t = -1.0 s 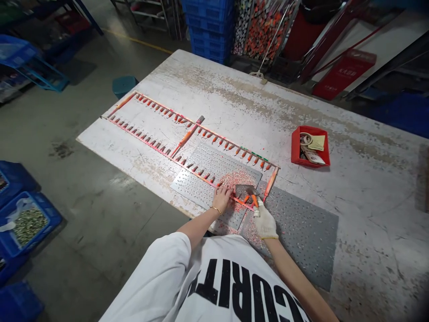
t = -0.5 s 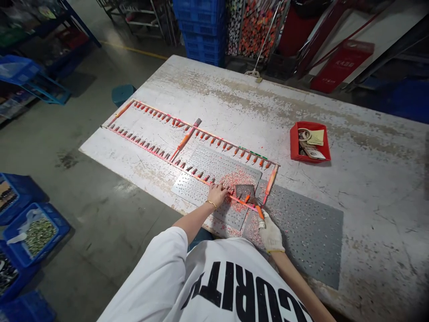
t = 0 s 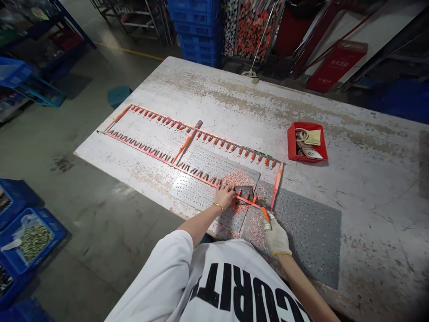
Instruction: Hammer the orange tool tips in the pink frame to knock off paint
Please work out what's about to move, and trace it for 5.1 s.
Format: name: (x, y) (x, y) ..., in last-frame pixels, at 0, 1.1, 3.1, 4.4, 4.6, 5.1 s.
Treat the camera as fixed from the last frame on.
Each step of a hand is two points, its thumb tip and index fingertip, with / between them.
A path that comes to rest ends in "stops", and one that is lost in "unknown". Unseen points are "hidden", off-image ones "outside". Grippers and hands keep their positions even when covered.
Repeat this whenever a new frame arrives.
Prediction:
orange-handled hammer: (265, 216) (253, 202) (256, 199) (254, 201) (256, 197) (255, 194)
left hand: (234, 195)/(234, 195) (236, 203)/(241, 201) stops
right hand: (262, 221)/(268, 216) (250, 214)/(254, 208) (251, 215)/(255, 208) (251, 215)/(254, 209) (252, 212)/(257, 205) (252, 211)/(257, 205)

